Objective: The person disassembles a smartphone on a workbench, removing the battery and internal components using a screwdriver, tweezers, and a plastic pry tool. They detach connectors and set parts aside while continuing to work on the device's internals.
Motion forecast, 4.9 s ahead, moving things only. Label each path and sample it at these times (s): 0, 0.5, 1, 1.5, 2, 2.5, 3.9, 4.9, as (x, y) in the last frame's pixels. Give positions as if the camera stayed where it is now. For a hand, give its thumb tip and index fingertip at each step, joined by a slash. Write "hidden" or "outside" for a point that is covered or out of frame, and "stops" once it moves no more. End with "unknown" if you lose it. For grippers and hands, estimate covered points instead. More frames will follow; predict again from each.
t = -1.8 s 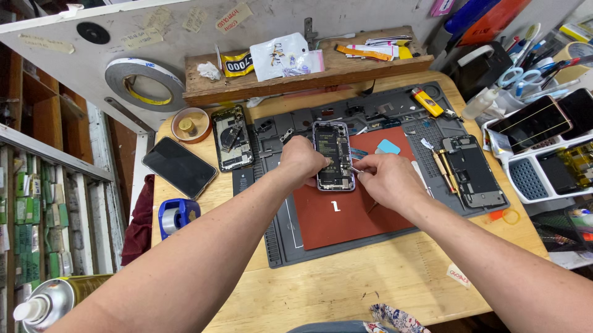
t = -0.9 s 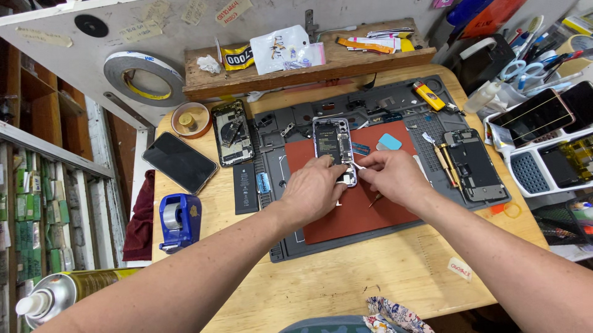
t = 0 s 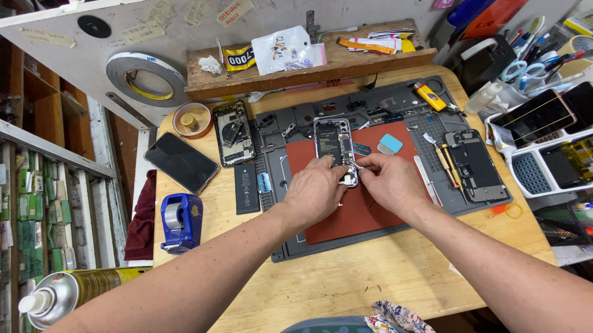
curved metal tweezers: (359, 166) (357, 168) (359, 166) (360, 166) (359, 165) (360, 165) (361, 166) (381, 142)
left hand: (343, 189)/(342, 174) (342, 190)/(342, 175) (343, 190)/(343, 175) (343, 190)/(343, 173) (343, 190)/(343, 173) (343, 175)/(326, 154) (343, 174)/(325, 150) (316, 150)/(314, 150)
right hand: (362, 172)/(359, 164) (359, 171)/(357, 164) (361, 172)/(357, 166) (362, 170)/(357, 167) (362, 169)/(358, 166) (362, 169)/(360, 167) (363, 171)/(358, 166) (379, 148)/(382, 137)

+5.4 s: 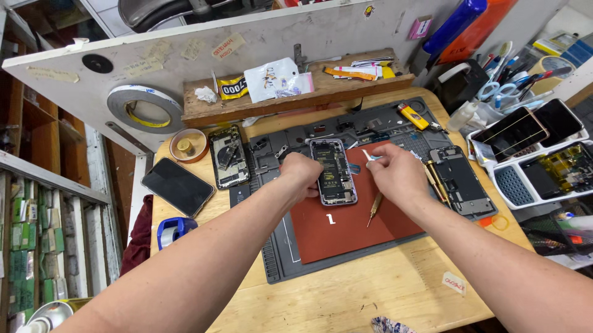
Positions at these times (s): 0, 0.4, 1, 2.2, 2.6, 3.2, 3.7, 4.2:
opened lavender smartphone chassis: (333, 171) (330, 161) (335, 184) (325, 181) stops
black phone battery with gold print: (327, 168) (328, 164) (344, 184) (330, 180) stops
curved metal tweezers: (374, 158) (392, 153) hidden (411, 166) stops
flat metal pry tool: (410, 176) (410, 176) (410, 176) (365, 141) (356, 147) (363, 146) (365, 153) (363, 144)
left hand: (318, 168)/(320, 171) (317, 168)/(325, 164) (342, 177)/(351, 177) (325, 173)/(331, 171) (326, 173)/(333, 171) (325, 173)/(331, 171) (325, 163)/(334, 166) (294, 152)/(335, 160)
right hand: (371, 165)/(375, 155) (377, 162)/(378, 168) (362, 145)/(350, 150) (353, 144)/(351, 143) (349, 150)/(347, 150) (354, 147)/(351, 149) (349, 153)/(346, 159) (337, 155)/(334, 166)

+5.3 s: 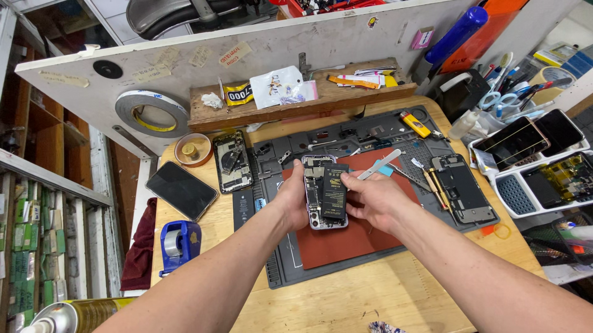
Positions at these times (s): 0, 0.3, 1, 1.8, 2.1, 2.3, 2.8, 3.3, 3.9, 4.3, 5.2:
flat metal pry tool: (378, 166) (376, 164) (374, 162) (376, 160) (376, 177) (375, 185) (372, 181) (374, 177) (370, 177) (369, 177) (362, 164)
left hand: (298, 161)/(333, 171) (297, 160)/(330, 172) (304, 167)/(331, 172) (318, 156)/(333, 171) (327, 151)/(324, 167) (331, 161)/(327, 169) (304, 195)/(304, 176) (331, 219)/(299, 192) (336, 214)/(314, 195) (333, 209)/(316, 191) (296, 202)/(290, 182)
right hand: (345, 176)/(345, 177) (343, 175)/(343, 177) (342, 175)/(340, 176) (344, 173)/(346, 177) (348, 184)/(350, 191) (348, 189)/(352, 197) (347, 183)/(349, 191) (350, 192)/(353, 198) (350, 192)/(352, 196) (350, 189)/(358, 199) (352, 187)/(358, 184)

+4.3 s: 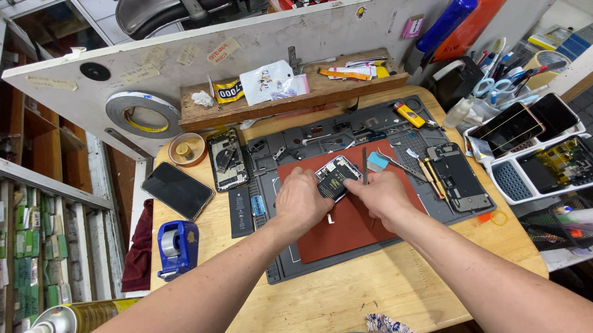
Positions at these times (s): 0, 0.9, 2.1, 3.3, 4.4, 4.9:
black phone battery with gold print: (332, 185) (329, 192) (329, 190) (331, 182) (325, 171) (324, 170)
flat metal pry tool: (365, 169) (357, 157) (357, 156) (364, 142) (345, 172) (342, 172)
left hand: (330, 203)/(312, 186) (293, 198)/(286, 178) (291, 182)/(298, 185) (307, 192)/(308, 190) (307, 183)/(306, 180) (306, 183)/(305, 180)
right hand: (347, 182)/(355, 192) (348, 181)/(355, 177) (347, 169)/(352, 174) (363, 140)/(363, 152) (333, 181)/(327, 179) (331, 181)/(324, 179)

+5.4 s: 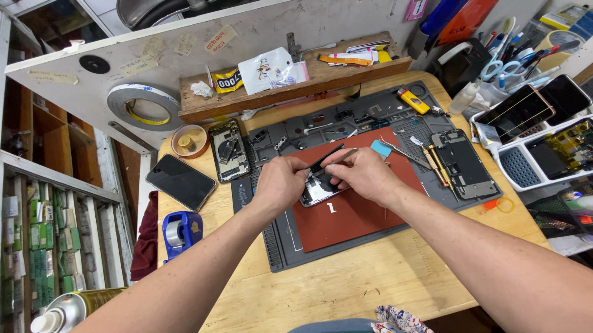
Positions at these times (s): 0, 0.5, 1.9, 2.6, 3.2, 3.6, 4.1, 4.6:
black phone battery with gold print: (324, 159) (321, 165) (325, 160) (323, 164) (327, 161) (327, 163) (327, 137) (343, 144)
flat metal pry tool: (341, 158) (334, 157) (340, 161) (335, 158) (340, 156) (358, 147) (382, 135) (363, 121)
left hand: (306, 172)/(306, 169) (306, 173)/(307, 170) (306, 172)/(307, 169) (306, 173)/(308, 170) (306, 174)/(309, 170) (305, 170)/(306, 166) (305, 153)/(313, 154) (322, 154)/(342, 157)
right hand: (330, 168)/(324, 167) (324, 167)/(319, 167) (331, 169)/(326, 168) (326, 168)/(322, 169) (325, 178)/(320, 173) (327, 183)/(322, 177) (370, 132)/(360, 138) (350, 135)/(350, 141)

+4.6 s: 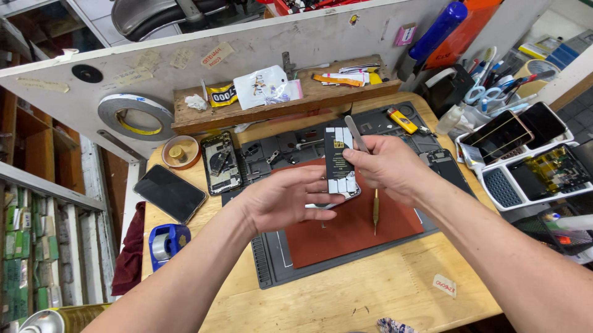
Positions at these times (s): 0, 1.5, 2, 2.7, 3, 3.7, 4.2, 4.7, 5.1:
black phone battery with gold print: (339, 160) (330, 193) (307, 162) (337, 170) (340, 169) (333, 174) (333, 177) (338, 173) (333, 174)
flat metal pry tool: (359, 139) (371, 171) (353, 165) (339, 167) (350, 160) (383, 145) hidden hidden hidden
left hand: (319, 170)/(338, 173) (297, 205)/(304, 208) (263, 148)/(292, 154) (311, 182)/(310, 189) (317, 188)/(322, 192) (324, 154)/(337, 163) (341, 169)/(334, 150) (345, 166)/(346, 152) (328, 155)/(347, 160)
right hand: (346, 152)/(346, 157) (354, 180)/(352, 176) (336, 176)/(329, 171) (338, 191)/(345, 155) (339, 185)/(350, 156) (383, 158)/(378, 161) (352, 161)/(348, 164) (351, 150)/(348, 158) (340, 155)/(340, 130)

